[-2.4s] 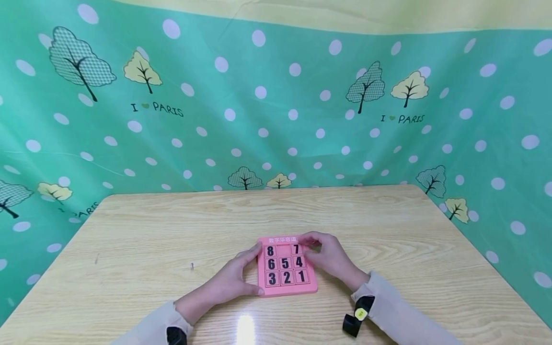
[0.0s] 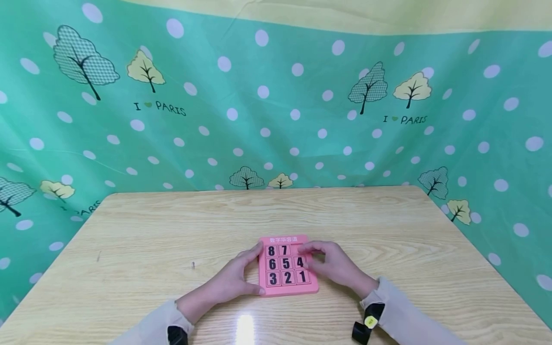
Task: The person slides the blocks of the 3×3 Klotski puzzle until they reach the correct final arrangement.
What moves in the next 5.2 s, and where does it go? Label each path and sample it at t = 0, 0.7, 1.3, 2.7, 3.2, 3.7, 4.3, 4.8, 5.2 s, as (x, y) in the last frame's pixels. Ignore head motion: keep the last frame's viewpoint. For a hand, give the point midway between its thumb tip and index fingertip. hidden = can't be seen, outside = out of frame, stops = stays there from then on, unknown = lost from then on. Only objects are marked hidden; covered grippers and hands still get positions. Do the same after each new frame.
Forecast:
pink number 4 tile: (300, 262) (300, 262) (300, 261) (298, 249) stops
pink number 1 tile: (303, 277) (303, 277) (303, 277) (303, 277) (302, 276) (303, 275) (301, 266) stops
right hand: (299, 259) (299, 262) (300, 261) (297, 256) (298, 276) (299, 276) (299, 268) (299, 265) (290, 270)

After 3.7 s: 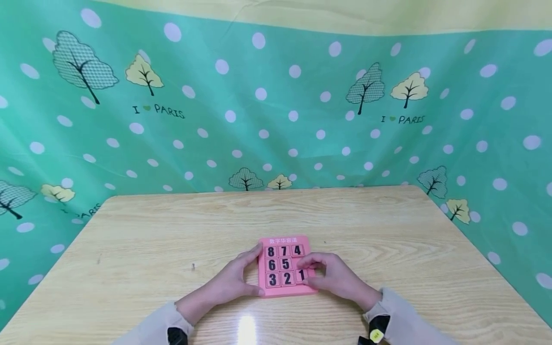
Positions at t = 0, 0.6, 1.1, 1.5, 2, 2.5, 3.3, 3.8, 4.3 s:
pink number 1 tile: (302, 276) (300, 267) (300, 263) (300, 264) hidden hidden hidden hidden hidden
right hand: (298, 276) (298, 269) (298, 266) (289, 270) (279, 279) (278, 280) (278, 280) (278, 281) (284, 282)

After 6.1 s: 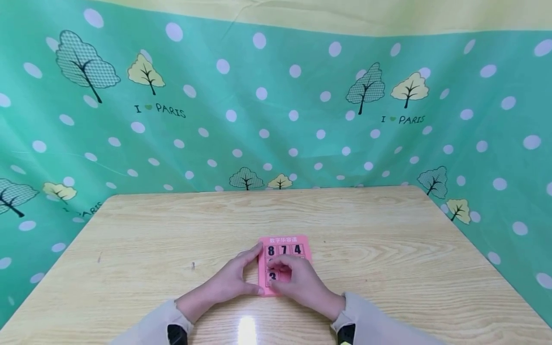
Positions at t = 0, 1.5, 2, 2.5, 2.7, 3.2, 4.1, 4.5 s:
pink number 3 tile: (273, 277) (277, 277) (283, 277) (288, 276) stops
right hand: (264, 278) (265, 281) (272, 281) (276, 277) (275, 270) (272, 264) stops

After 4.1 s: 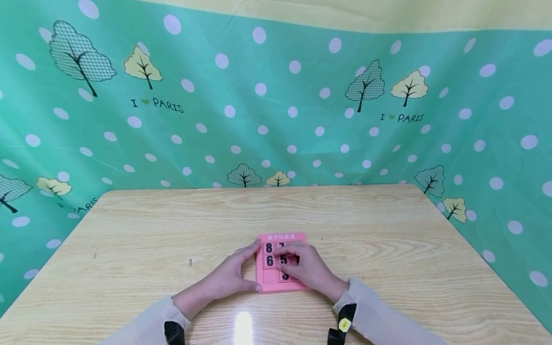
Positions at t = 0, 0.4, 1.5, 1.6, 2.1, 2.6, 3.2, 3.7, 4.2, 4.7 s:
pink number 6 tile: (270, 261) (270, 261) (271, 276) stops
pink number 8 tile: (269, 247) (269, 247) (269, 247) (269, 247) (269, 249) (269, 249) (269, 262) stops
right hand: (271, 263) (271, 263) (271, 273) (271, 269) (270, 251) (269, 249) (266, 261) (274, 256) (286, 249) (285, 249)

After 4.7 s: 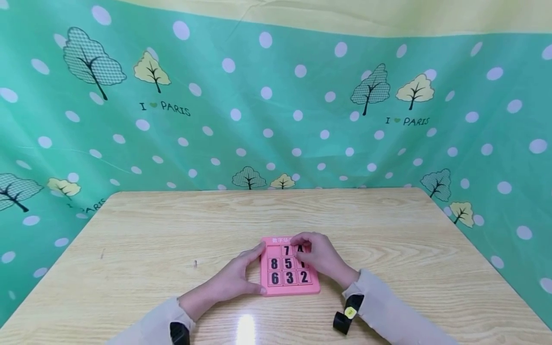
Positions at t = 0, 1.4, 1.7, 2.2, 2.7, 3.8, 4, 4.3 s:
pink number 7 tile: (287, 250) (285, 250) (281, 250) (274, 251) stops
pink number 4 tile: (300, 249) (300, 249) (300, 249) (300, 249) (300, 249) (295, 250) (289, 251) (287, 251)
right hand: (289, 251) (287, 251) (282, 251) (276, 252) (287, 253) (298, 250) (292, 251) (289, 252)

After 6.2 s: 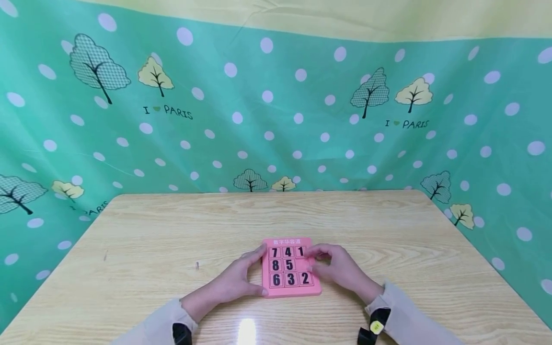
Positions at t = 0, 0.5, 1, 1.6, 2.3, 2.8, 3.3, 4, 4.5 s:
pink number 2 tile: (305, 278) (306, 277) (303, 265) stops
pink number 3 tile: (291, 279) (291, 279) (291, 279) (291, 279) (291, 278) (291, 278) (294, 278) (303, 277) (305, 278)
right hand: (304, 263) (305, 278) (303, 266) (294, 270) (280, 279) (280, 281) (283, 280) (293, 281) (294, 281)

